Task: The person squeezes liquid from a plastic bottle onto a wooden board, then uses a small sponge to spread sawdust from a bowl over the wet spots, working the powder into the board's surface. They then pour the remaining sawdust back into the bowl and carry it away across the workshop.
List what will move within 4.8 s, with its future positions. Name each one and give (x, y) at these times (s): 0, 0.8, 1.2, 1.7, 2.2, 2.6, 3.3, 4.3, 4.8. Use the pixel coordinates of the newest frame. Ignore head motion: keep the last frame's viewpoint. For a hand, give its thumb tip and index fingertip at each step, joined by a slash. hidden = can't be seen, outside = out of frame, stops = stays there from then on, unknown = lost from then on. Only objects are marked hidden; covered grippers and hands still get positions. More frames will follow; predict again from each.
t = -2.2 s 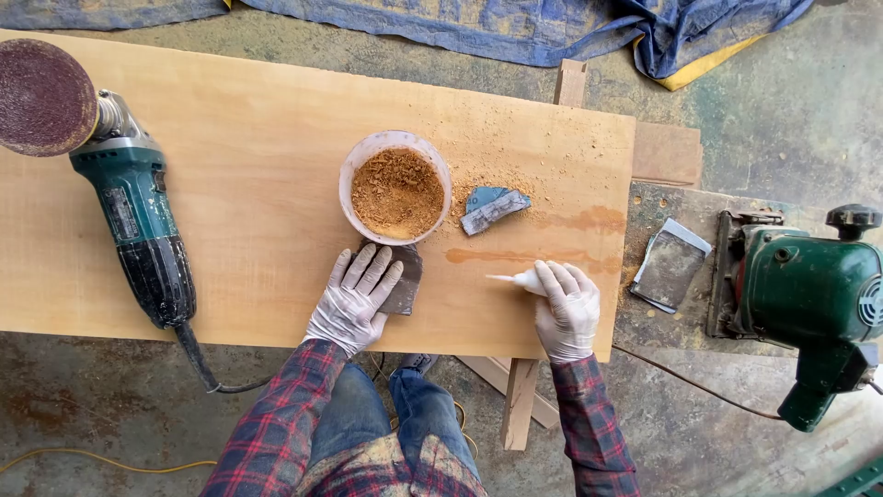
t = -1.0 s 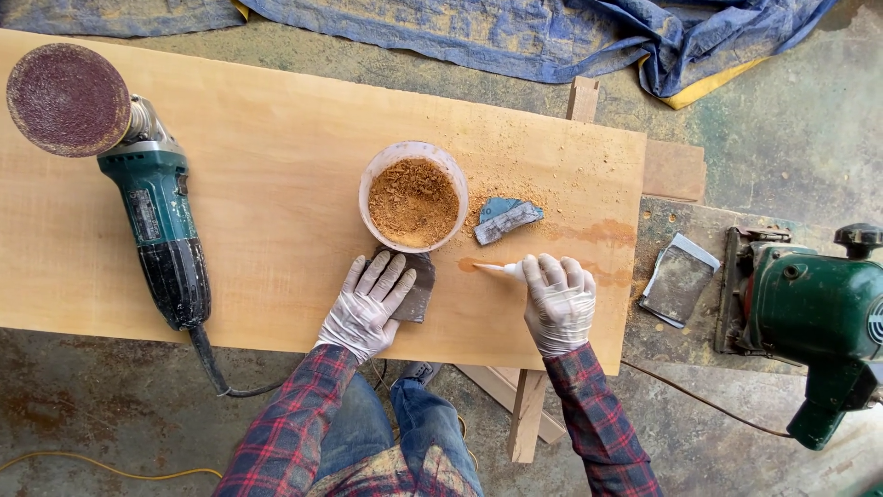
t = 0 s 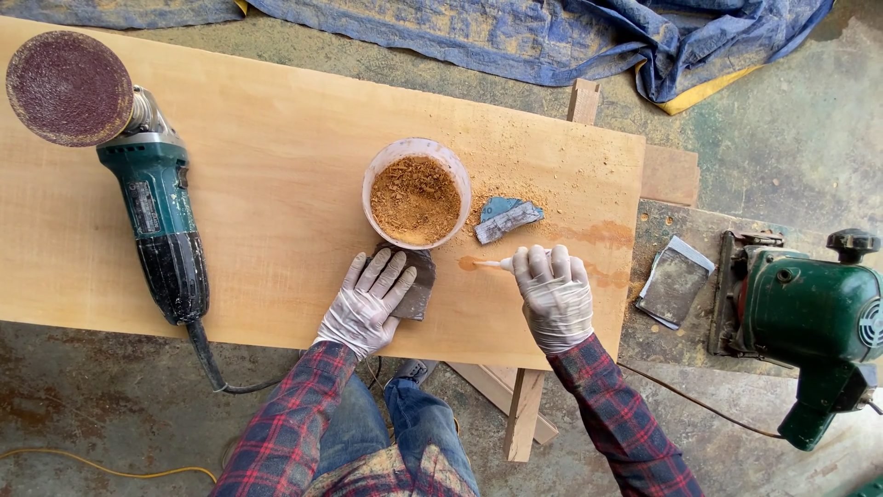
small white plastic squeeze bottle: (512, 265) (510, 267) (513, 267) (525, 267) (546, 270) (562, 273) (601, 279) (643, 287) (651, 291)
right hand: (524, 268)/(524, 249) (522, 275)/(523, 248) (530, 277)/(528, 249) (532, 271)/(538, 252) (549, 271)/(561, 257) (568, 273)/(577, 262) (609, 279)/(618, 271) (645, 283)/(657, 279) (665, 297)/(666, 282)

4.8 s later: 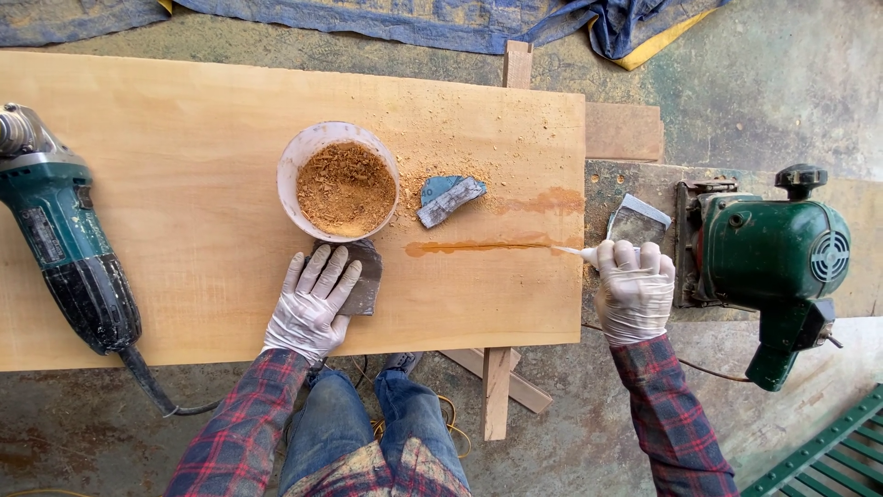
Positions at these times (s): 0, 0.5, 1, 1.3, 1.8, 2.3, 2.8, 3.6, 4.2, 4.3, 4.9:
small white plastic squeeze bottle: (593, 255) (608, 257) (620, 258) (616, 255) (463, 115) stops
small blue and grey sanding sponge: (450, 197) (450, 197) (450, 197) (450, 197) (450, 197) (440, 201) (435, 231) (400, 261) (453, 203) (500, 239) (489, 257)
right hand: (607, 260)/(605, 245) (611, 254)/(619, 248) (627, 254)/(635, 257) (615, 259)/(620, 246) (450, 122)/(463, 100) (455, 201)/(432, 190) (450, 241)/(427, 226) (435, 268)/(408, 252) (486, 210)/(466, 195) (518, 247)/(497, 234) (508, 269)/(498, 248)

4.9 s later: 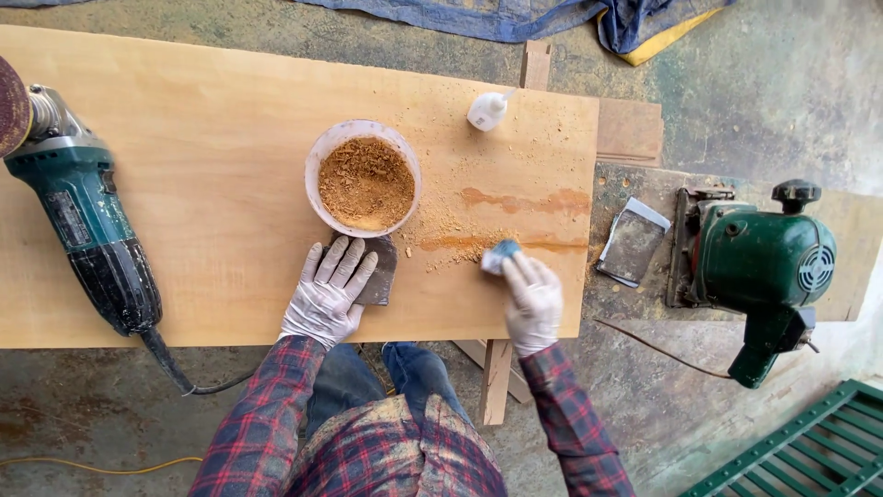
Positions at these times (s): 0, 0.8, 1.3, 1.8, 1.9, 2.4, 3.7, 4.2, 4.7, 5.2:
small blue and grey sanding sponge: (499, 257) (468, 254) (488, 256) (512, 221) (490, 225) (518, 250) (554, 231) (523, 251) (529, 233) (575, 229)
right hand: (521, 272)/(513, 252) (498, 277)/(482, 253) (501, 275)/(484, 253) (505, 250)/(495, 231) (492, 241)/(485, 236) (520, 275)/(514, 254) (556, 255)/(549, 235) (536, 265)/(525, 249) (546, 259)/(525, 237) (575, 251)/(570, 234)

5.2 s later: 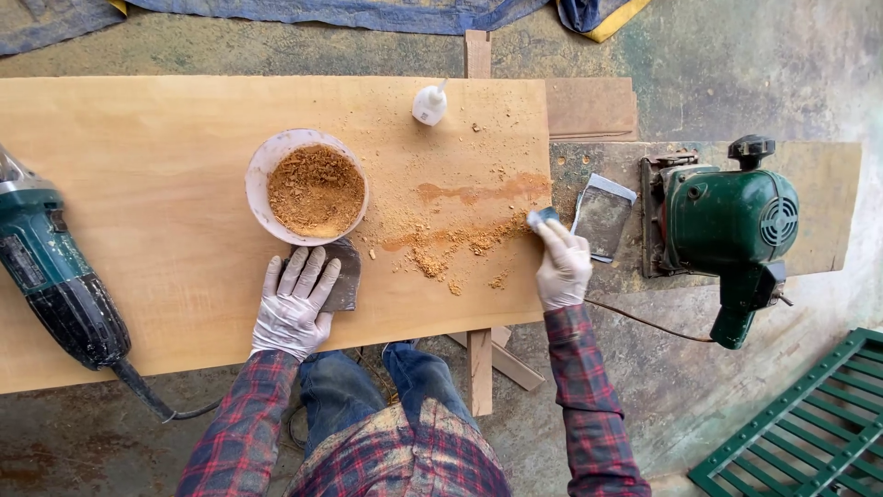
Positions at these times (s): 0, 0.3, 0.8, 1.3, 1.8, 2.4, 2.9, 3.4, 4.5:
small blue and grey sanding sponge: (544, 218) (536, 248) (565, 228) (540, 201) (513, 247) (541, 229) (510, 228) (506, 218) (477, 231)
left hand: (324, 304)/(335, 260) (324, 303)/(335, 260) (325, 302)/(337, 261) (324, 303)/(335, 260) (323, 306)/(334, 262) (321, 308)/(330, 263) (312, 302)/(321, 255) (306, 298)/(314, 248) (310, 302)/(320, 252)
right hand: (542, 240)/(534, 224) (543, 263)/(533, 244) (564, 242)/(550, 229) (542, 220)/(531, 204) (516, 254)/(515, 247) (529, 247)/(526, 232) (509, 239)/(503, 221) (500, 238)/(497, 219) (476, 244)/(463, 225)

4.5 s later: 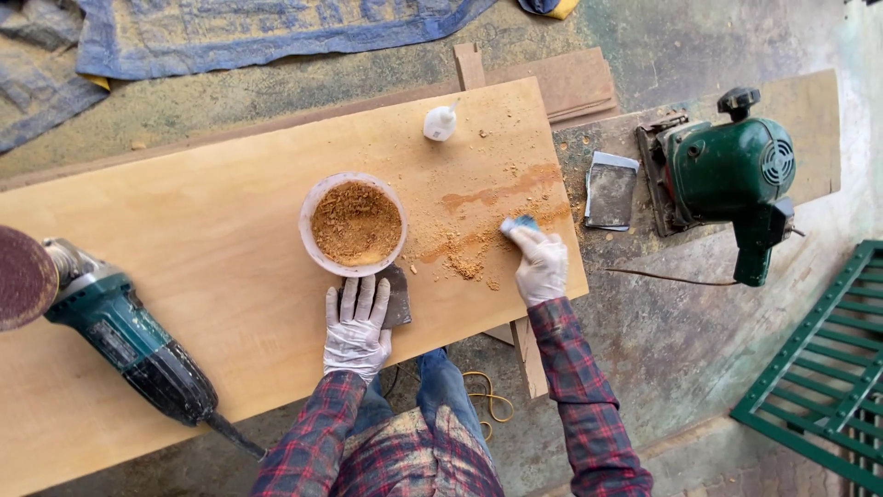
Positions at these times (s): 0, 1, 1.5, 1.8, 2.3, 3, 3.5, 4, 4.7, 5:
small blue and grey sanding sponge: (519, 228) (491, 247) (483, 230) (486, 243) (446, 227) (429, 235) (453, 296) (461, 236) (456, 236) (454, 227)
right hand: (520, 239)/(505, 225) (502, 265)/(487, 244) (494, 259)/(470, 239) (491, 257)/(472, 247) (460, 247)/(442, 239) (442, 259)/(418, 250) (464, 316)/(451, 295) (474, 256)/(459, 240) (470, 267)/(451, 243) (465, 255)/(444, 237)

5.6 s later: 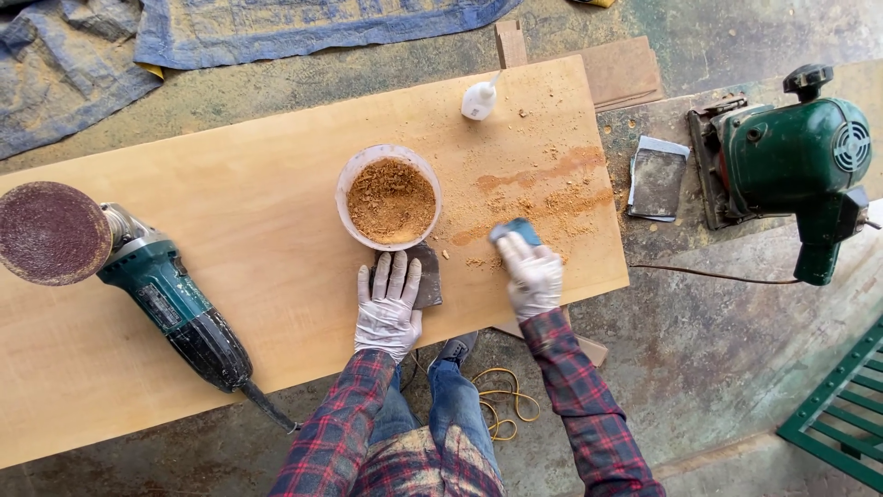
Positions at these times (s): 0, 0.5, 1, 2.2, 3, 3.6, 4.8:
small blue and grey sanding sponge: (513, 233) (524, 222) (523, 219) (498, 226) (493, 233) (471, 265) (547, 221)
right hand: (514, 259)/(495, 239) (524, 254)/(507, 225) (518, 250)/(507, 223) (503, 257)/(488, 234) (502, 256)/(486, 233) (485, 277)/(468, 256) (547, 248)/(533, 223)

